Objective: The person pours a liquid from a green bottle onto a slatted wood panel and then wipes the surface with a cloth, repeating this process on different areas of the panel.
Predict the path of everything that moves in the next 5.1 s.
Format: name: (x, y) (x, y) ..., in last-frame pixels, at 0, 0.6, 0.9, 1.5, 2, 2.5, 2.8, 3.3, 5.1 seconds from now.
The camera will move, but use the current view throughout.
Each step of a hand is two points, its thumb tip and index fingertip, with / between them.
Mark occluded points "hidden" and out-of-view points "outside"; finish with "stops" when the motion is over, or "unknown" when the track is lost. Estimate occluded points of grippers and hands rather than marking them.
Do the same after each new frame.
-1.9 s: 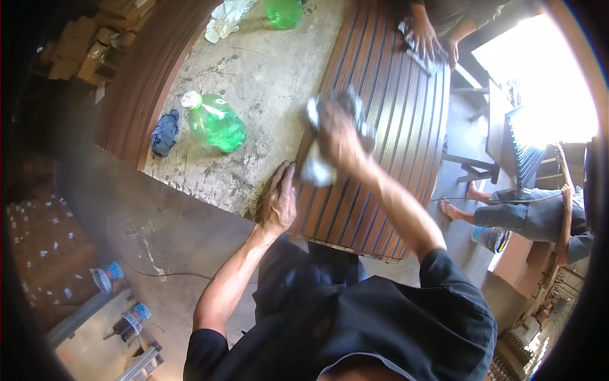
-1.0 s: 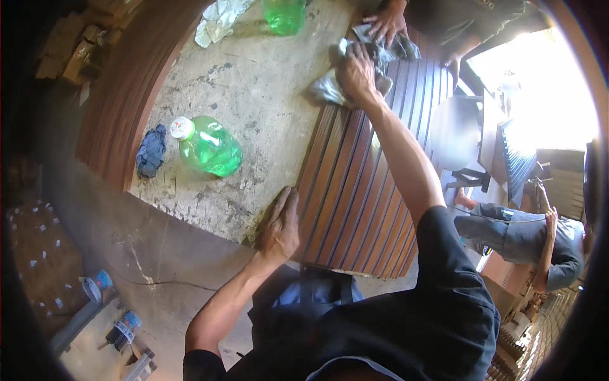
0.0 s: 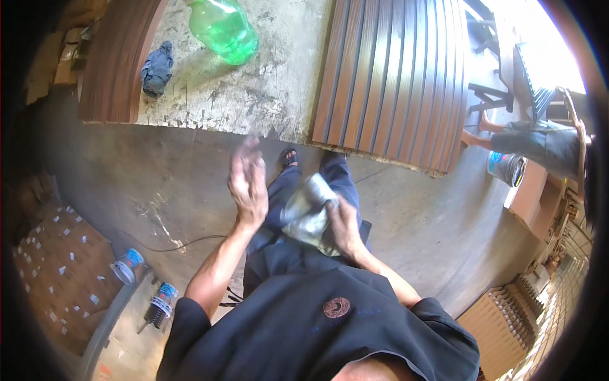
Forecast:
light grey-white cloth: (311, 213) (327, 131) (335, 97) (332, 117) (319, 83) (343, 56) (379, 131) (389, 93) (422, 65)
left hand: (264, 159)/(254, 136) (335, 146)/(339, 124) (350, 96)/(348, 72) (353, 115)/(353, 91) (340, 70)/(328, 46) (369, 60)/(363, 36) (395, 132)/(401, 107) (412, 94)/(410, 68) (444, 79)/(445, 64)
right hand: (324, 202)/(318, 193) (441, 141)/(457, 124) (426, 128)/(440, 110) (430, 126)/(444, 108) (430, 127)/(444, 108) (437, 127)/(456, 111) (440, 125)/(455, 109) (437, 123)/(448, 106) (436, 125)/(435, 108)

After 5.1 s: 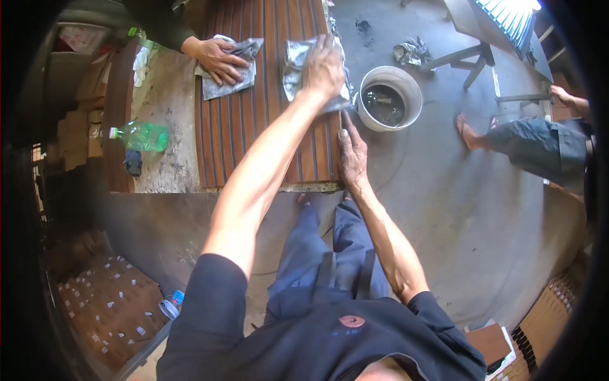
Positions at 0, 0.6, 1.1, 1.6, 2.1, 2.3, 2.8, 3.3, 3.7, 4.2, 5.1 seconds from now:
light grey-white cloth: (315, 72) (326, 157) (320, 166) (293, 171) (263, 200) (263, 186) (265, 182) (266, 182) (256, 162) (275, 123) (315, 198)
left hand: (347, 74)/(347, 57) (344, 154)/(340, 127) (340, 157)/(332, 133) (298, 174)/(284, 152) (255, 189)/(252, 178) (265, 166)/(261, 158) (269, 155)/(268, 151) (266, 148)/(264, 144) (264, 131)/(263, 129) (280, 98)/(280, 99) (237, 177)/(232, 157)
right hand: (350, 127)/(352, 109) (367, 124)/(367, 108) (371, 121)/(371, 104) (372, 119)/(373, 102) (374, 117)/(374, 101) (375, 119)/(376, 103) (370, 122)/(372, 104) (370, 121)/(372, 102) (365, 119)/(367, 101) (368, 116)/(372, 99) (325, 203)/(326, 189)

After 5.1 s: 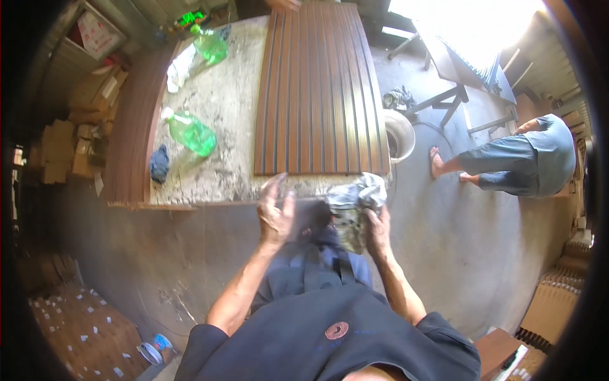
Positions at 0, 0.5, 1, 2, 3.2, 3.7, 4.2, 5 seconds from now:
light grey-white cloth: (355, 208) (388, 162) (367, 182) (324, 150) (313, 129) (301, 110) (300, 174) (340, 171)
left hand: (287, 192)/(281, 174) (275, 143)/(277, 124) (276, 142)/(278, 125) (263, 147)/(274, 131) (259, 151)/(269, 131) (259, 150)/(260, 129) (264, 146)/(258, 128) (265, 142)/(261, 123)
right hand: (365, 209)/(363, 198) (375, 174)/(395, 163) (369, 184)/(392, 179) (305, 164)/(317, 149) (317, 139)/(310, 121) (299, 125)/(293, 106) (306, 188)/(295, 167) (336, 187)/(332, 162)

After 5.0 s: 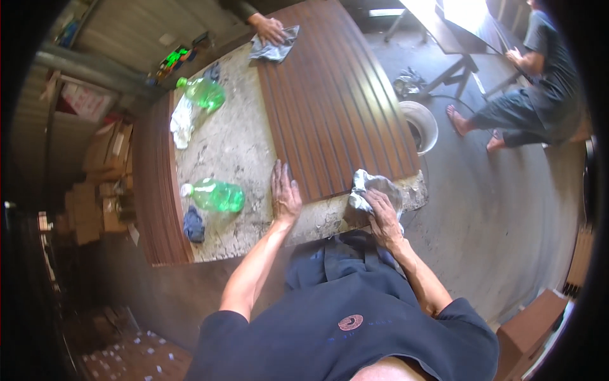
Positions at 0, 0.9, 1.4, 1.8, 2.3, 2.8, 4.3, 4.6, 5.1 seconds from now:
light grey-white cloth: (374, 195) (313, 167) (335, 212) (240, 235) (224, 223) stops
dark blue cloth: (193, 225) (193, 225) (193, 225) (193, 225) (184, 237) (316, 246) (412, 239) (396, 257) (389, 246)
left hand: (293, 181)/(284, 163) (287, 179)/(276, 165) (296, 181)/(288, 167) (197, 231)/(182, 228) (180, 238)/(176, 235) (294, 248)/(299, 238) (382, 213)/(398, 213) (391, 227)/(398, 219) (379, 227)/(375, 211)
right hand: (373, 211)/(365, 189) (319, 184)/(302, 173) (340, 204)/(335, 194) (247, 232)/(242, 225) (251, 256)/(247, 238) (318, 261)/(319, 241) (448, 237)/(439, 220) (422, 262)/(410, 229) (405, 264)/(399, 246)

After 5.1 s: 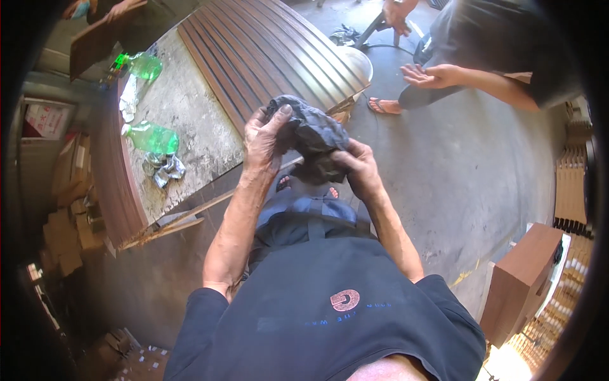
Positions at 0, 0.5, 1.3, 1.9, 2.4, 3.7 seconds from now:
dark blue cloth: (310, 136) (297, 161) (269, 100) (250, 92) (205, 27) (236, 7)
left hand: (286, 108)/(285, 102) (278, 148)/(284, 140) (256, 148)/(235, 136) (252, 157)/(235, 143) (260, 159)/(244, 147) (254, 152)/(231, 138)
right hand: (335, 153)/(325, 140) (324, 148)/(313, 143) (248, 132)/(239, 104) (246, 112)/(228, 103) (189, 40)/(185, 31) (213, 15)/(215, 5)

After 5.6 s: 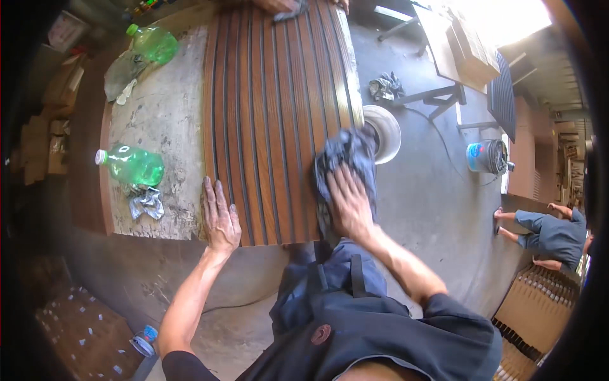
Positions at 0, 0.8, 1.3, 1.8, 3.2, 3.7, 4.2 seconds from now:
dark blue cloth: (346, 176) (345, 134) (355, 193) (348, 182) (289, 192) (256, 178) (242, 38)
left hand: (231, 205)/(218, 181) (229, 203)/(216, 179) (231, 200)/(218, 177) (229, 196)/(216, 174) (223, 192)/(212, 175) (222, 189)/(207, 172) (232, 198)/(213, 178)
right hand: (333, 188)/(330, 158) (338, 141)/(342, 112) (350, 209)/(357, 183) (341, 190)/(340, 165) (273, 209)/(258, 187) (251, 205)/(233, 188) (221, 45)/(220, 34)

